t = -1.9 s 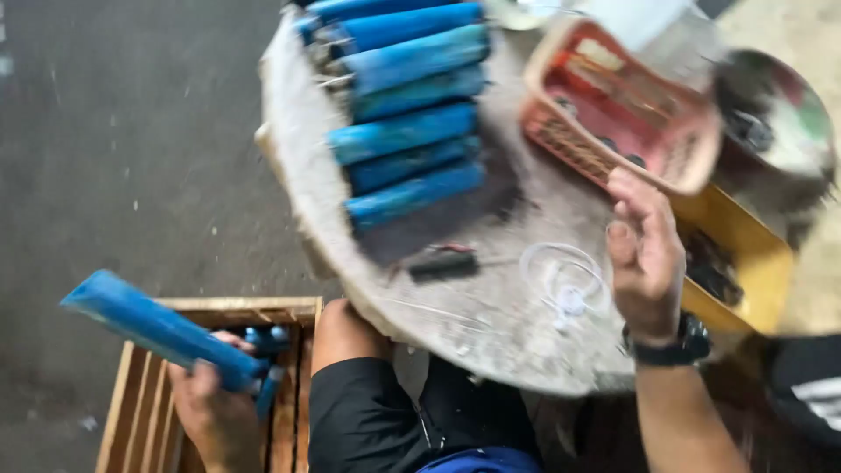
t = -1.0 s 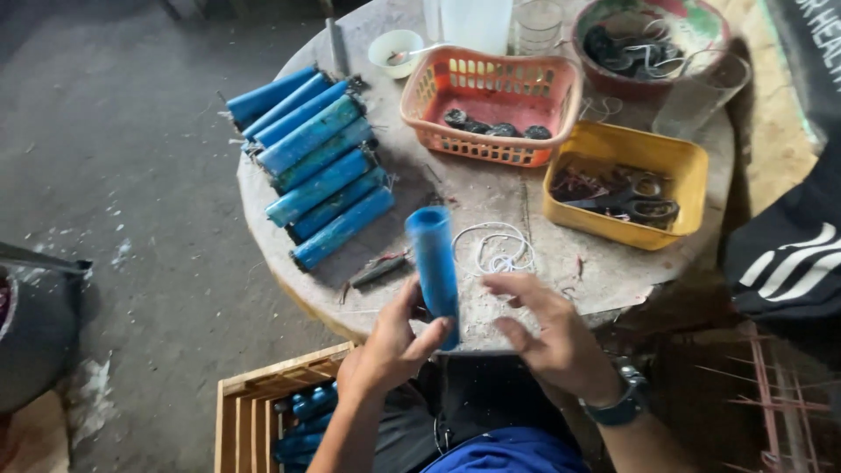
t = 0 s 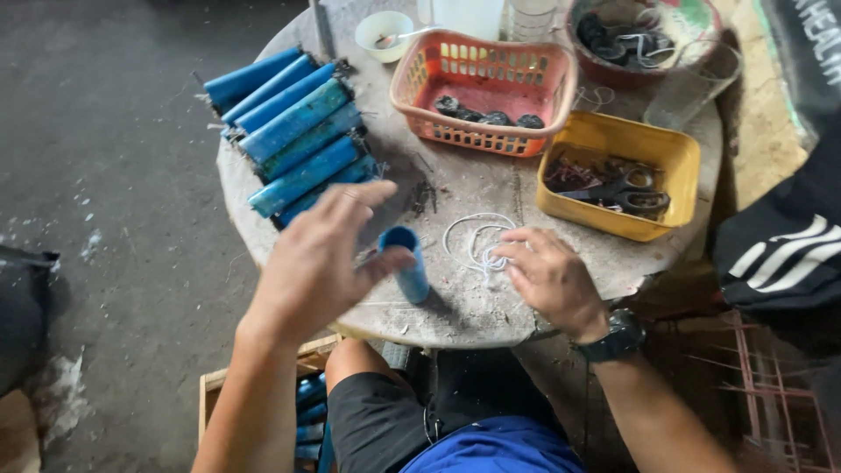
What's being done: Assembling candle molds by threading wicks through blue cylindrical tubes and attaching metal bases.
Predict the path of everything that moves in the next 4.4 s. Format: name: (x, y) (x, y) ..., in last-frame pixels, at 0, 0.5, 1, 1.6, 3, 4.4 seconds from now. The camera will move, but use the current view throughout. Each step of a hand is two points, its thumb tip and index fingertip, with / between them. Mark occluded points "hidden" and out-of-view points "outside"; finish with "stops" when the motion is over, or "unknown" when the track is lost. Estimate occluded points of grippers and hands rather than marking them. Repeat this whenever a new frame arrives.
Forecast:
black-handled needle tool: hidden hidden (369, 250) (299, 237) hidden (415, 374)
round black mold base: (530, 122) (530, 122) (513, 123) (488, 123) (486, 333) (435, 340)
left hand: (412, 258)/(392, 186) (372, 266)/(365, 251) (366, 269)/(360, 247) (292, 263)/(288, 236) (455, 386)/(473, 343) (414, 386)/(420, 357)
right hand: (511, 268)/(494, 251) (515, 234)/(505, 225) (489, 120)/(484, 111) (502, 124)/(504, 130) (480, 351)/(498, 345) (477, 280)/(468, 272)

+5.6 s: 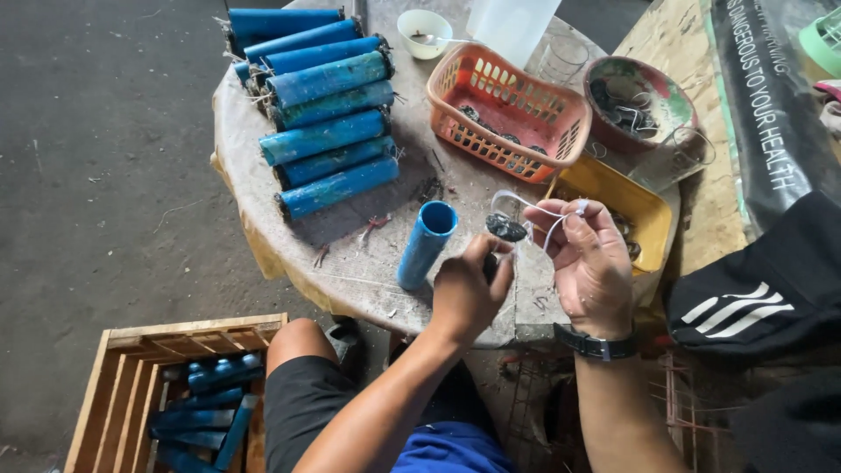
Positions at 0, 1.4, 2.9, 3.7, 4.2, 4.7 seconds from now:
black-handled needle tool: (490, 267) (499, 300) (453, 314) (440, 327) (443, 328) (481, 312)
round black mold base: (505, 229) (503, 260) (457, 278) (449, 293) (451, 293) (494, 278)
white wick string loop: (513, 210) (532, 260) (527, 256) (520, 255) (516, 260) (521, 307)
white wick string loop: (552, 226) (591, 287) (562, 303) (554, 278) (543, 268) (541, 331)
left hand: (513, 259)/(507, 250) (535, 297)/(527, 287) (481, 312)/(478, 323) (466, 321)/(467, 322) (467, 323)/(470, 322) (513, 304)/(505, 306)
right hand: (572, 218)/(569, 213) (644, 266)/(633, 258) (648, 296)/(637, 288) (534, 270)/(548, 277) (523, 263)/(521, 262) (545, 305)/(540, 305)

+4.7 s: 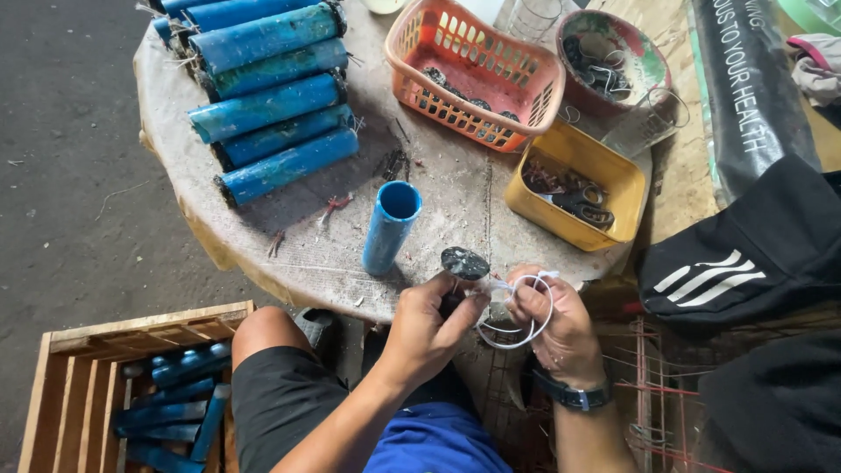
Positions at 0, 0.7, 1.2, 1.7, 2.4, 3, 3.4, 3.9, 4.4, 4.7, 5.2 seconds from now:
black-handled needle tool: (451, 301) (405, 315) (384, 316) (345, 342) (273, 298) (348, 333) (400, 358) (348, 341) (339, 345) (342, 354) (335, 355)
round black mold base: (464, 263) (397, 277) (376, 279) (293, 279) (252, 269) (427, 324) (420, 321) (362, 299) (334, 286) (332, 285) (318, 286)
white wick string loop: (494, 292) (462, 284) (446, 286) (445, 284) (424, 314) (450, 325) (462, 315) (462, 319) (457, 303) (455, 301) (446, 301)
white wick string loop: (515, 313) (522, 211) (474, 206) stops
left hand: (485, 290)/(477, 292) (433, 296)/(435, 308) (412, 296)/(419, 301) (336, 294)/(343, 294) (301, 286)/(308, 291) (424, 341)/(415, 339) (434, 347)/(426, 334) (383, 339)/(385, 337) (360, 316)/(363, 326) (358, 308)/(360, 322) (348, 310)/(346, 319)
right hand: (519, 288)/(513, 288) (543, 218)/(524, 205) (488, 276)/(479, 283) (588, 267)/(588, 267) (563, 293)/(553, 285) (457, 336)/(449, 319) (472, 329)/(465, 314) (547, 294)/(545, 291) (550, 290)/(558, 286) (553, 288)/(560, 284) (545, 289)/(555, 284)

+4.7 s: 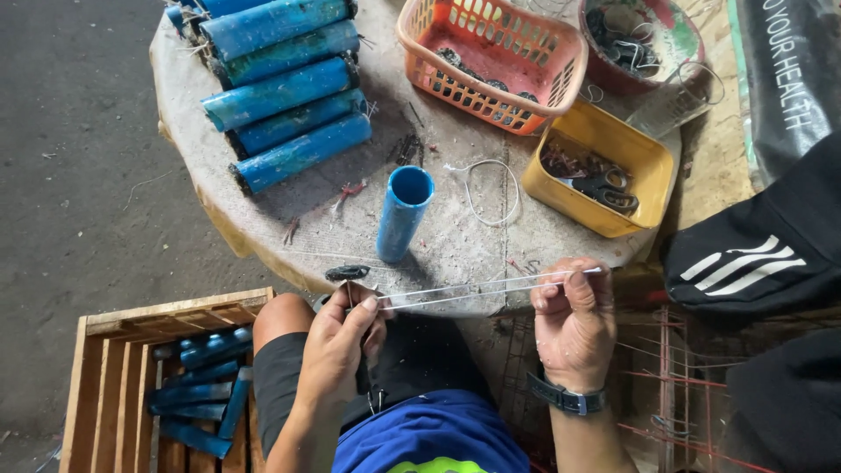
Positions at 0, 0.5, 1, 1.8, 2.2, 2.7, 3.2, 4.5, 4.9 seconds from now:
black-handled needle tool: (357, 342) (351, 342) (351, 343) (417, 282) (448, 254) stops
round black mold base: (347, 273) (333, 275) (335, 275) (461, 271) (492, 221) stops
white wick string loop: (470, 289) (461, 289) (457, 287) (556, 282) (551, 313) (511, 323) (488, 329) (472, 357) (469, 354)
left hand: (372, 296)/(375, 310) (363, 298)/(361, 307) (363, 295)/(371, 306) (456, 297)/(451, 278) (571, 334)/(581, 315) (488, 337)/(476, 335) (485, 341)/(484, 326) (473, 340)/(465, 346) (472, 334)/(467, 340)
right hand: (572, 276)/(580, 272) (564, 277)/(574, 272) (565, 272)/(574, 267) (583, 308)/(582, 299) (560, 327)/(550, 319) (544, 310)/(547, 305) (497, 332)/(494, 325) (484, 334)/(482, 335) (490, 332)/(487, 330)

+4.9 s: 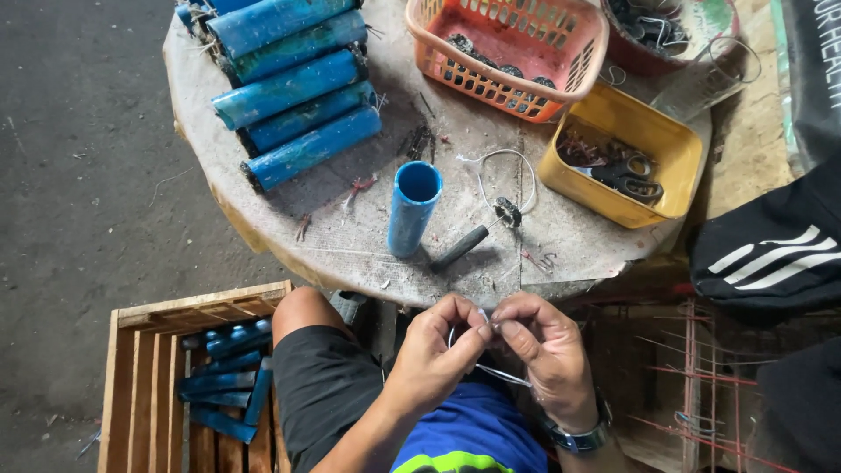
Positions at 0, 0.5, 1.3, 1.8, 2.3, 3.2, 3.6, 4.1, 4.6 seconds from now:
white wick string loop: (484, 348) (479, 341) (481, 354) (465, 326) (449, 323) (419, 305) (420, 340) (442, 320) (480, 333)
left hand: (486, 328)/(481, 333) (488, 332)/(481, 335) (480, 330)/(476, 331) (443, 318)/(437, 324) (403, 301)/(403, 301) (336, 303)/(340, 307) (385, 323)/(391, 320) (415, 348)/(419, 337) (439, 351)/(440, 344)
right hand: (504, 326)/(502, 324) (504, 323)/(499, 321) (494, 333)/(492, 336) (513, 345)/(506, 308) (490, 324)/(483, 320) (512, 310)/(501, 303) (517, 408)/(485, 363) (433, 360)/(407, 330) (457, 328)/(451, 336)

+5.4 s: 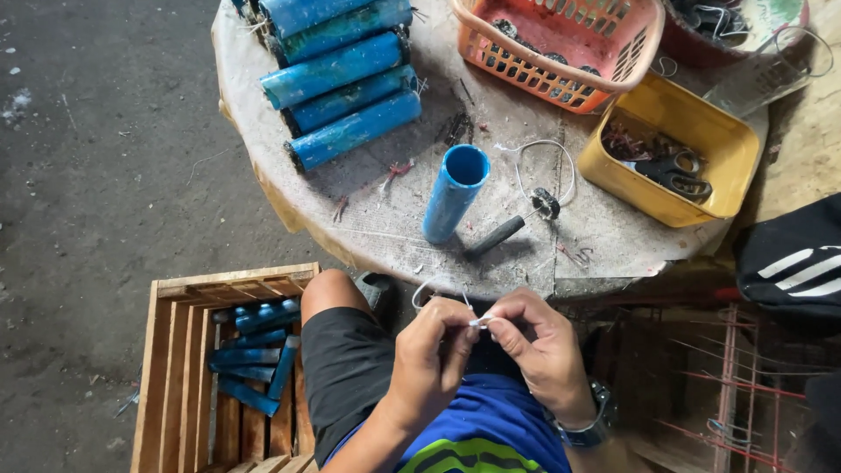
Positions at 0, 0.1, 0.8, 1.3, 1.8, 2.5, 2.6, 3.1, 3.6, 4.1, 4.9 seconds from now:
white wick string loop: (453, 302) (454, 296) (464, 295) (467, 298) (464, 296) (484, 309) (482, 304) (478, 309) (478, 313) (474, 304) (481, 342)
left hand: (473, 326)/(469, 328) (474, 323)/(471, 328) (492, 322)/(490, 322) (493, 325)/(492, 317) (487, 320)/(481, 323) (481, 315)/(477, 325) (483, 318)/(479, 325) (479, 324)/(481, 327) (476, 327)/(473, 333) (470, 322)/(470, 330) (472, 324)/(464, 332)
right hand: (491, 321)/(489, 326) (493, 321)/(490, 324) (505, 329)/(503, 326) (505, 324)/(506, 312) (502, 320)/(495, 317) (491, 329)/(497, 316) (494, 325)/(499, 320) (498, 329)/(499, 331) (499, 329)/(502, 331) (504, 345)/(499, 312) (516, 315)/(510, 313)

